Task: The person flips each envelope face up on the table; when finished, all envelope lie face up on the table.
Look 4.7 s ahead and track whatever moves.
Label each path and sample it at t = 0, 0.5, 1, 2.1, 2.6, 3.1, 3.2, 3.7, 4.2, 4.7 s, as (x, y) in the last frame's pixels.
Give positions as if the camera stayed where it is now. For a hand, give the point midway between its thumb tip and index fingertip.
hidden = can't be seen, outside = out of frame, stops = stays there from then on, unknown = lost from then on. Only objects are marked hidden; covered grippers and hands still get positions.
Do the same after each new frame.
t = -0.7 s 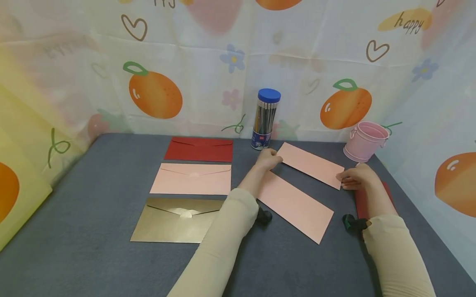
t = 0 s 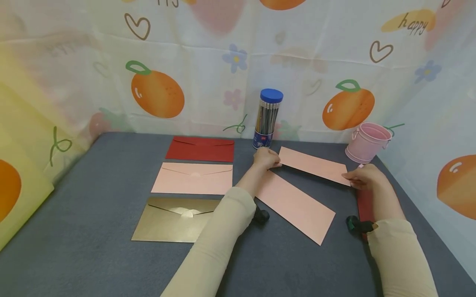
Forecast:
pink envelope: (313, 166) (315, 157) (311, 147) (305, 147) (301, 153) (300, 154) (301, 153) (301, 156) (304, 155) (309, 156)
left hand: (275, 158) (274, 152) (268, 147) (258, 147) (256, 147) (259, 145) (260, 146) (262, 150) (265, 152) (271, 155)
right hand: (338, 175) (341, 166) (341, 157) (334, 156) (330, 155) (331, 155) (330, 156) (330, 158) (333, 160) (337, 163)

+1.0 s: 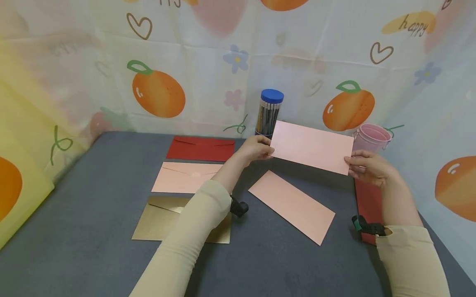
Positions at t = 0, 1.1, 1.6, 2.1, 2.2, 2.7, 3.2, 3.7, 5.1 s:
pink envelope: (312, 148) (305, 147) (302, 153) (300, 155) (301, 154) (301, 156) (305, 155) (310, 156) (306, 162)
left hand: (268, 147) (258, 147) (257, 147) (259, 145) (261, 146) (263, 151) (265, 152) (271, 155) (270, 162)
right hand: (341, 158) (334, 156) (330, 156) (331, 156) (330, 156) (331, 158) (333, 160) (337, 163) (331, 173)

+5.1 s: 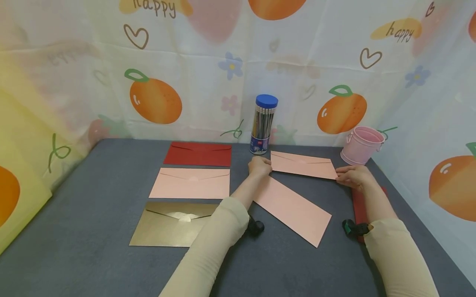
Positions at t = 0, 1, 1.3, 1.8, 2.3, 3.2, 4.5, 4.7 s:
left hand: (266, 165) (265, 166) (264, 170) (261, 175) (254, 179) (250, 184) stops
right hand: (327, 175) (327, 170) (326, 168) (316, 177) (310, 194) (312, 213) (311, 210) (310, 207)

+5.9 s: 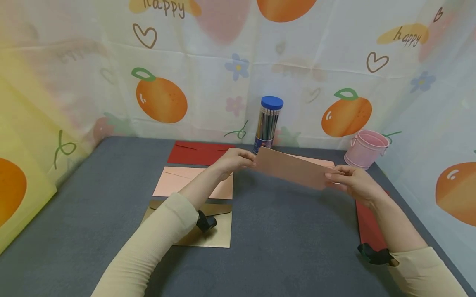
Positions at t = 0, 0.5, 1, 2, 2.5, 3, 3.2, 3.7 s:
pink envelope: (293, 168) (292, 166) (295, 173) (306, 183) (309, 193) (309, 197) stops
left hand: (252, 163) (250, 159) (253, 159) (265, 166) (267, 177) (267, 183) stops
right hand: (320, 176) (324, 167) (324, 167) (330, 175) (334, 185) (333, 192) stops

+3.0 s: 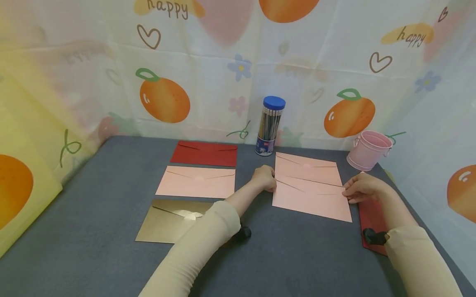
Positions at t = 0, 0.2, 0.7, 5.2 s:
left hand: (269, 183) (269, 186) (270, 186) (362, 224)
right hand: (336, 193) (335, 194) (336, 194) (387, 203)

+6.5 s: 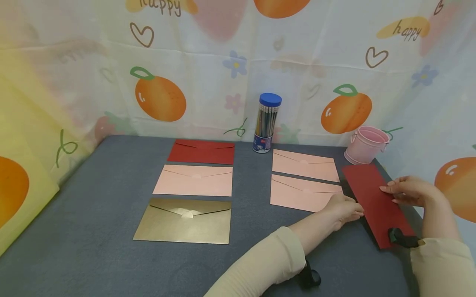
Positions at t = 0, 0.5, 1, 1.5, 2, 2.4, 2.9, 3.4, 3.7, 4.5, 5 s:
red envelope: (377, 204) (360, 186) (345, 168) (338, 157) (328, 158) (307, 165) (302, 180) (295, 190) (305, 188) (310, 204) (311, 224)
left hand: (356, 207) (338, 188) (324, 174) (313, 164) (300, 162) (292, 160) (291, 164) (288, 169) (278, 163) (267, 178) (267, 198)
right hand: (375, 188) (363, 172) (357, 157) (353, 153) (345, 161) (339, 163) (317, 170) (317, 178) (328, 183) (335, 196) (338, 211)

